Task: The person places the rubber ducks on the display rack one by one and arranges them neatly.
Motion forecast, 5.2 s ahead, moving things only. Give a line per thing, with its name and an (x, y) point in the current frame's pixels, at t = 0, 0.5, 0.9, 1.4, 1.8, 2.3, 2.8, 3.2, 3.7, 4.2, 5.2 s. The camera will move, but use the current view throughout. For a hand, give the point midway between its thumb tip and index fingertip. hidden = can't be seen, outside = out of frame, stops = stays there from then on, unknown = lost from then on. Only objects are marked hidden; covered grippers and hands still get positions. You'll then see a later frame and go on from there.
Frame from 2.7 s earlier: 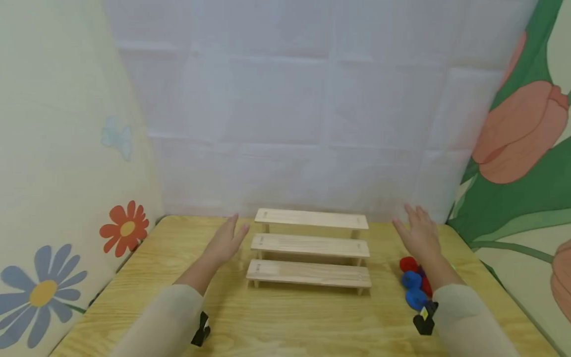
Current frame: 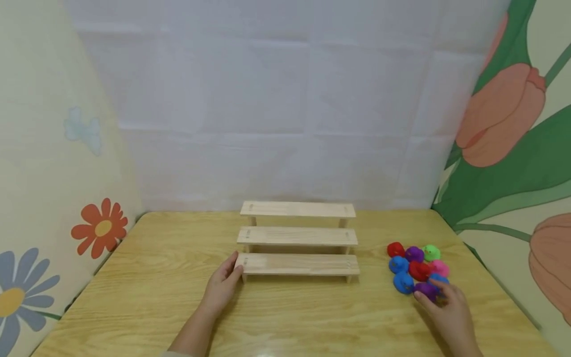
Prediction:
purple rubber duck: (427, 291) (425, 292) (424, 292) (425, 290) (426, 284) (408, 269) (386, 247) (369, 235) (344, 221) (323, 214) (293, 206)
right hand: (402, 284) (400, 284) (398, 286) (400, 283) (402, 276) (386, 263) (365, 242) (348, 231) (324, 218) (303, 212) (273, 203)

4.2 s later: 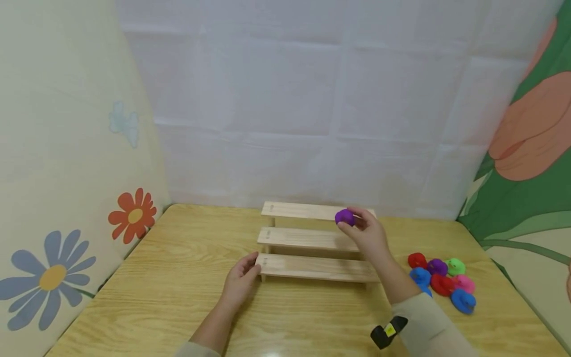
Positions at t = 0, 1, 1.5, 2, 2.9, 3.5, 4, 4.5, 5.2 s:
purple rubber duck: (344, 218) (314, 208) (297, 206) (288, 204) (284, 205) stops
right hand: (324, 215) (294, 204) (275, 202) (265, 201) (262, 202) (272, 202) (294, 204) (314, 209) (352, 227)

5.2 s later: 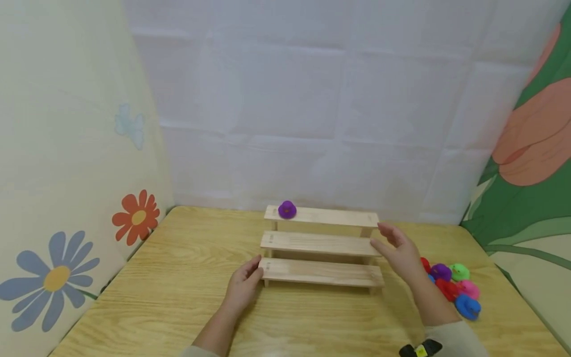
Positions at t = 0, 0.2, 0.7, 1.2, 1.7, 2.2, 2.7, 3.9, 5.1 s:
blue rubber duck: (425, 300) (425, 300) (425, 300) (425, 300) (425, 300) (425, 300) (425, 298) (427, 293) (399, 256)
right hand: (355, 230) (365, 237) (385, 251) (398, 265) (403, 280) (402, 286) (401, 290) (403, 286) (377, 250)

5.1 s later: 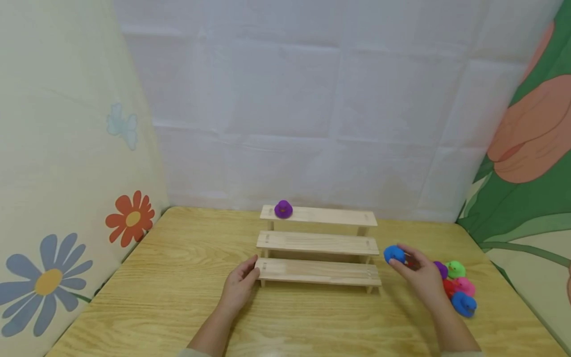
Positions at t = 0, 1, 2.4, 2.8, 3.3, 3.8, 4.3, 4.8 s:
blue rubber duck: (394, 255) (363, 226) (329, 210) (324, 210) stops
right hand: (374, 248) (344, 221) (309, 204) (304, 205) (300, 206) (302, 205) (310, 205) (323, 210)

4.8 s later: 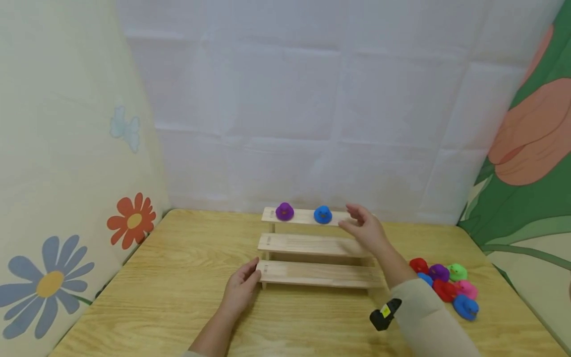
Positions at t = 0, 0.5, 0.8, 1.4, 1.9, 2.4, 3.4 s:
right hand: (325, 212) (340, 218) (351, 225) (370, 234) (383, 246) (389, 258) (395, 267)

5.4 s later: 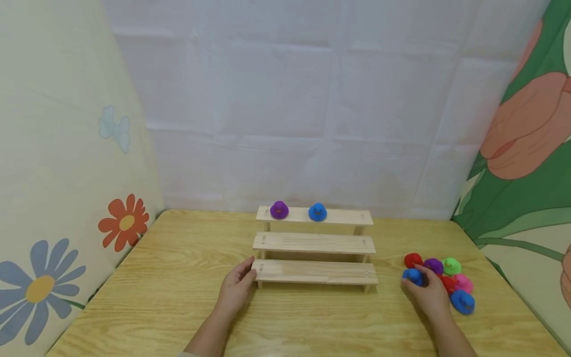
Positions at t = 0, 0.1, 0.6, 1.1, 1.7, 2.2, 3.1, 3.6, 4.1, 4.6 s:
blue rubber duck: hidden hidden hidden (413, 275) (409, 272) (402, 258) (389, 233) (375, 219) (362, 212) (355, 213)

